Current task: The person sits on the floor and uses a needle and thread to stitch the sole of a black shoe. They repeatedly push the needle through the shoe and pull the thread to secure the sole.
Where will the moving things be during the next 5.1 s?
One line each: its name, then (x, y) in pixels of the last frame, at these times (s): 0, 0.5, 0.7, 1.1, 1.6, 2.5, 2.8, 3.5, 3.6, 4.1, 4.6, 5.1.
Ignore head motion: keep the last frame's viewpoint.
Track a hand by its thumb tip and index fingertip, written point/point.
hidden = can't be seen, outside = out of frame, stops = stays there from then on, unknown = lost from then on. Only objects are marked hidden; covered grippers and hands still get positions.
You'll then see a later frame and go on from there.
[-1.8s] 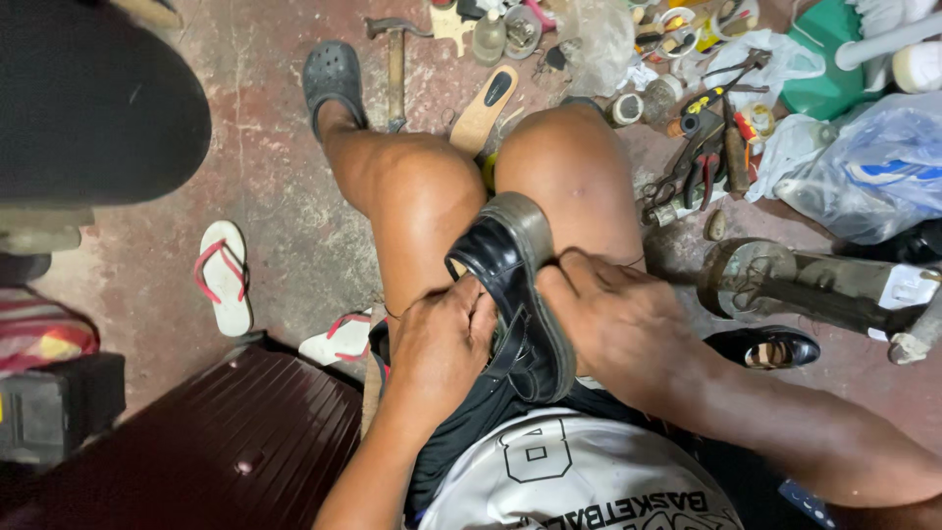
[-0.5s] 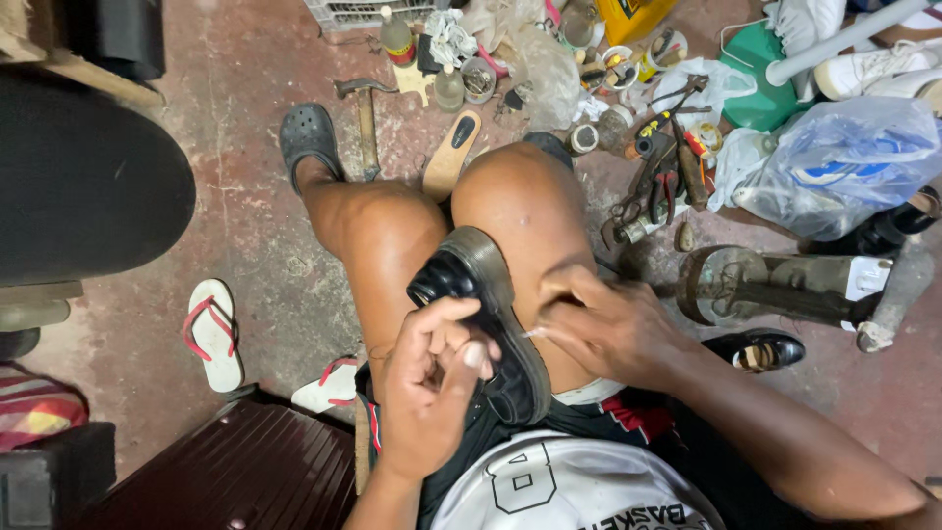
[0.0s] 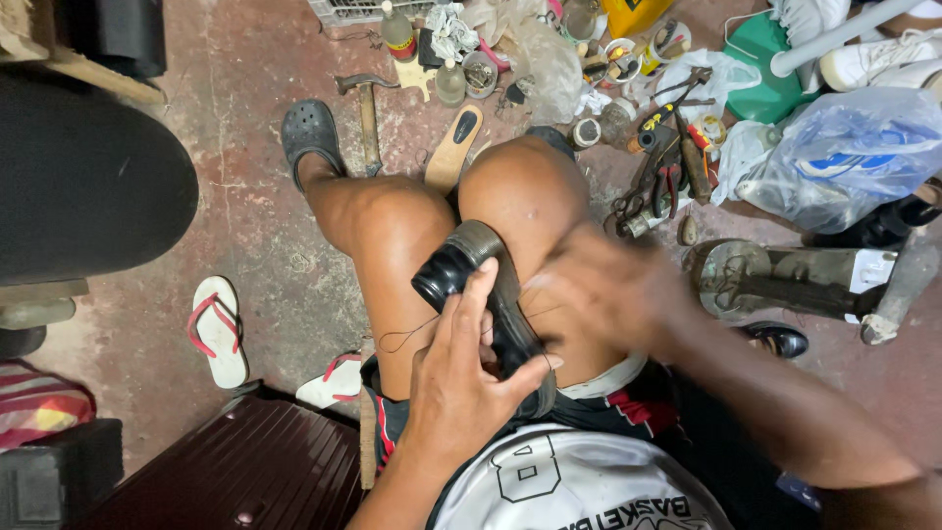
black leather strap shoe: (493, 314) (491, 314) (492, 316) (487, 322) (486, 321) (486, 321) (486, 321) (481, 322) (483, 323) (488, 322) (469, 321) (480, 313)
wooden-handled stitching awl: hidden hidden hidden (615, 323) (606, 320) (591, 315) (571, 324) (542, 328) (557, 330) (552, 323) (497, 309) (571, 289)
dark stitching thread: (542, 311) (569, 302) (562, 304) (549, 305) (547, 311) (546, 310) (542, 326) (527, 314) (391, 338) (396, 329) (555, 251) (567, 252)
left hand: (551, 362)/(484, 256) (549, 367)/(479, 251) (547, 364)/(484, 260) (455, 343)/(451, 328) (420, 343)/(397, 376) (410, 342)/(394, 369) (408, 339)/(391, 367) (416, 355)/(415, 339) (461, 348)/(454, 334) (450, 352)/(432, 371) (463, 334)/(459, 315) (463, 320)/(459, 323)
right hand: (573, 283)/(569, 273) (820, 204)/(821, 165) (631, 309)/(613, 276) (574, 337)/(564, 275) (583, 320)/(579, 303) (576, 321)/(570, 295) (565, 336)/(559, 312) (510, 358)/(518, 276) (540, 368)/(537, 269) (541, 342)/(552, 319) (464, 301)/(476, 311) (499, 291)/(510, 310)

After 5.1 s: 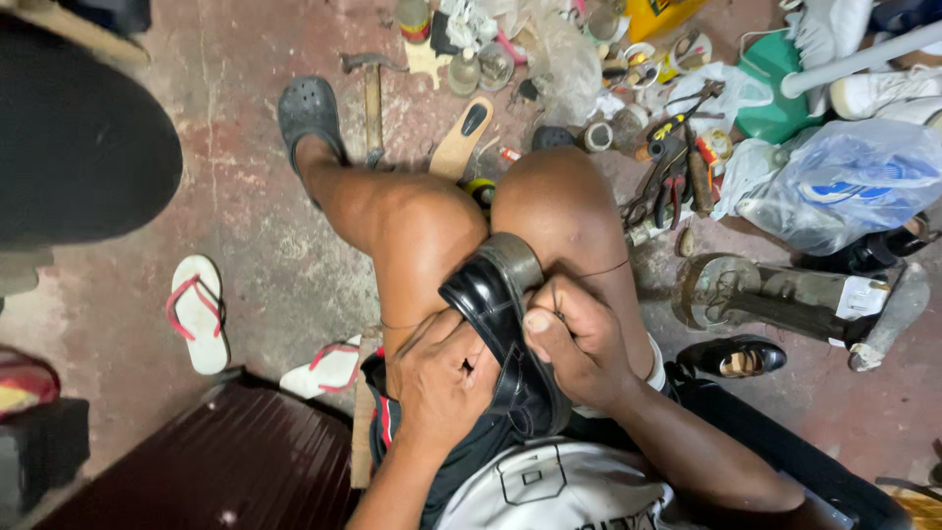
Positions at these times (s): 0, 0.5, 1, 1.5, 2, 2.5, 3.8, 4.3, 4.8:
black leather strap shoe: (506, 330) (511, 336) (518, 335) (512, 335) (510, 343) (507, 341) (510, 354) (531, 357) (518, 346)
wooden-handled stitching awl: (605, 313) (680, 298) (559, 335) (542, 320) (556, 330) (570, 322) hidden (583, 369) (625, 350)
dark stitching thread: (598, 271) (579, 298) (589, 288) (589, 288) (589, 288) (457, 314) (574, 290) (413, 329) (431, 357)
left hand: (491, 337)/(486, 340) (378, 344)/(374, 338) (512, 338)/(502, 341) (510, 340)/(496, 346) (476, 353)/(468, 328) (427, 336)/(446, 332) (469, 353)/(462, 338) (540, 355)/(540, 345) (575, 378)/(550, 289)
right hand: (531, 311)/(539, 330) (688, 266)/(646, 272) (585, 345)/(564, 321) (574, 358)/(549, 316) (533, 331)/(542, 313) (543, 334)/(548, 318) (615, 310)/(664, 299) (577, 380)/(599, 340) (577, 371)/(580, 357)

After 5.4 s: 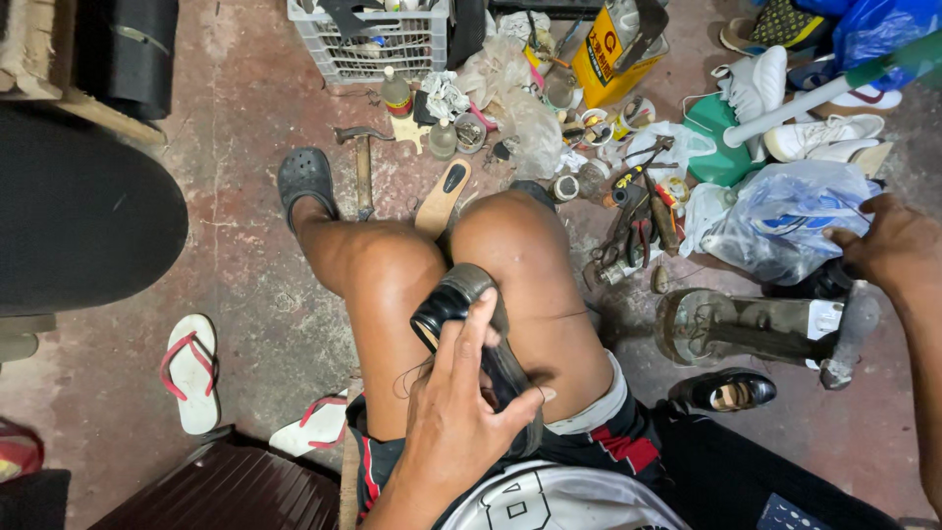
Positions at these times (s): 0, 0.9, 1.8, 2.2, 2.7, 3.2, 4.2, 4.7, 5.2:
black leather strap shoe: (486, 353) (478, 356) (479, 360) (479, 361) (460, 350) (478, 357) stops
wooden-handled stitching awl: (566, 354) (543, 350) (526, 332) (569, 325) hidden hidden (504, 335) (519, 332) (534, 329)
dark stitching thread: (552, 317) (525, 340) (372, 350) (517, 332) (537, 287) (368, 341) (547, 292) (547, 292) (427, 387)
left hand: (543, 397)/(482, 286) (429, 376)/(405, 409) (446, 364)/(421, 394) (445, 361)/(444, 357) (449, 341)/(429, 362) (434, 360)/(417, 380) (471, 350)/(462, 349) (471, 343)/(458, 348) (413, 381)/(417, 384)
right hand: (801, 217)/(845, 201) (505, 391)/(513, 316) (514, 367)/(518, 311) (531, 329)/(543, 345) (465, 302)/(480, 319) (520, 300)/(522, 322) (535, 351)/(512, 328) (493, 351)/(491, 325) (504, 337)/(510, 326)

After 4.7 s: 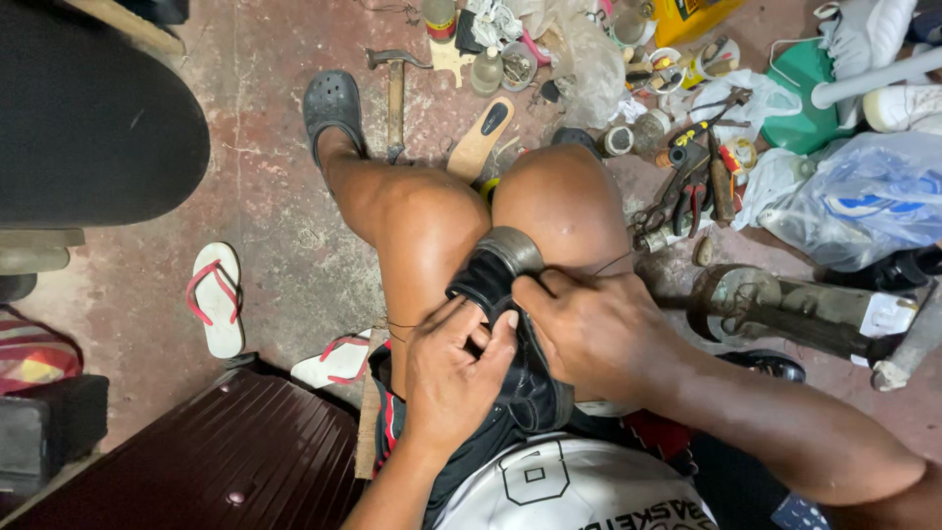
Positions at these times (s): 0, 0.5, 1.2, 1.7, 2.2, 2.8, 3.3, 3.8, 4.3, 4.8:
black leather strap shoe: (515, 327) (520, 328) (518, 329) (522, 329) (526, 320) (542, 346) (551, 354) (551, 345) (537, 325) (560, 352)
wooden-handled stitching awl: (568, 310) (587, 309) (542, 304) (573, 293) (661, 332) (619, 330) (687, 327) (672, 342) hidden hidden
dark stitching thread: (608, 265) (460, 358) (411, 315) (411, 321) (427, 317) (560, 321) (606, 327) (443, 324) (590, 292) (600, 299)
left hand: (514, 318)/(499, 322) (445, 350)/(448, 352) (493, 323)/(482, 322) (495, 324)/(490, 319) (589, 353)/(580, 326) (529, 347)/(533, 307) (477, 325)/(497, 287) (585, 369)/(589, 285) (600, 374)/(541, 240) (632, 396)/(575, 250)
right hand: (536, 328)/(537, 299) (552, 315)/(558, 303) (543, 319)/(555, 300) (563, 315)/(603, 289) (622, 329)/(664, 321) (594, 345)/(604, 326) (642, 346)/(648, 333) (614, 362)/(625, 352) (831, 249)/(835, 212) (694, 329)/(684, 303)

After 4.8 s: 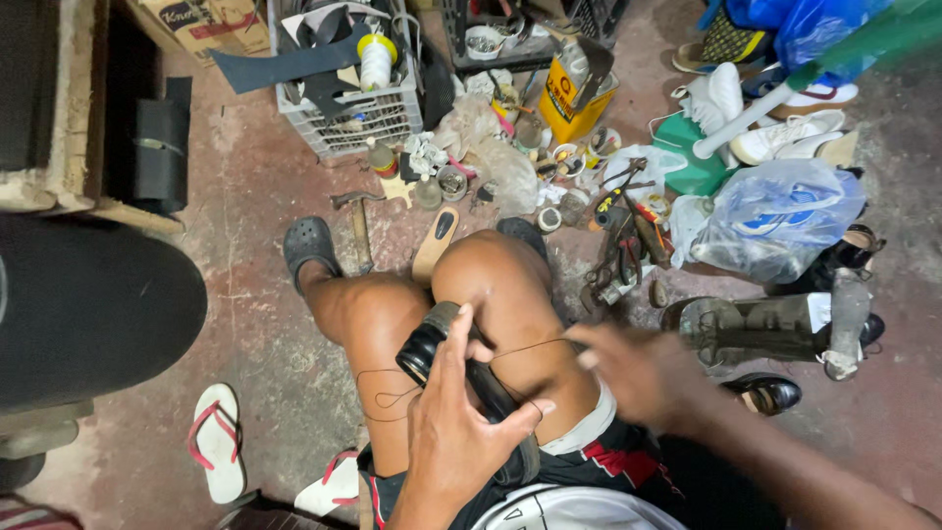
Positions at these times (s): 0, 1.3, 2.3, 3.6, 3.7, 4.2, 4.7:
black leather strap shoe: (474, 386) (464, 390) (442, 383) (470, 392) (470, 391) (459, 389) (467, 393)
wooden-handled stitching awl: hidden hidden (452, 345) (519, 365) (517, 367) (509, 356) (501, 346)
dark stitching thread: (527, 347) (505, 348) (503, 309) (508, 316) (508, 316) (508, 316) (381, 412)
left hand: (540, 411)/(466, 306) (442, 393)/(432, 395) (427, 379)/(413, 406) (459, 383)/(451, 386) (460, 383)/(452, 387) (453, 377)/(440, 391) (429, 408)/(427, 405)
right hand: (602, 353)/(588, 334) (513, 400)/(501, 305) (423, 336)/(437, 347) (502, 367)/(483, 350) (504, 367)/(484, 349) (484, 365)/(473, 349) (476, 360)/(482, 347)

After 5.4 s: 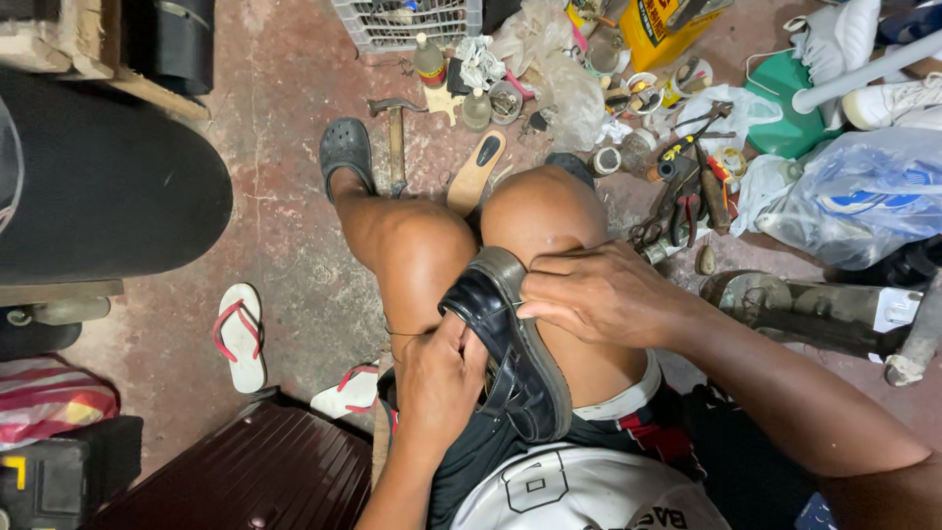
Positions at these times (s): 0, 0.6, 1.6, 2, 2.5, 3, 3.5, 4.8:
black leather strap shoe: (511, 343) (511, 345) (523, 346) (524, 347) (519, 350) (514, 351) (502, 348) (486, 353)
wooden-handled stitching awl: (524, 302) (563, 286) (617, 319) (621, 315) (626, 311) (632, 306) (543, 315) (493, 302)
dark stitching thread: (405, 333) (395, 329) (562, 321) (416, 311) (575, 293) (571, 296) (414, 339) (562, 253)
left hand: (478, 322)/(471, 321) (477, 328)/(477, 328) (506, 341)/(513, 287) (570, 359)/(498, 251) (573, 366)/(494, 247) (455, 348)/(457, 322) (332, 353)/(318, 393) (462, 330)/(443, 354)
right hand: (527, 317)/(547, 299) (548, 308)/(593, 271) (576, 335)/(587, 325) (562, 289)/(555, 277) (840, 207)/(844, 184) (613, 302)/(584, 258) (493, 346)/(505, 271) (461, 291)/(474, 300)

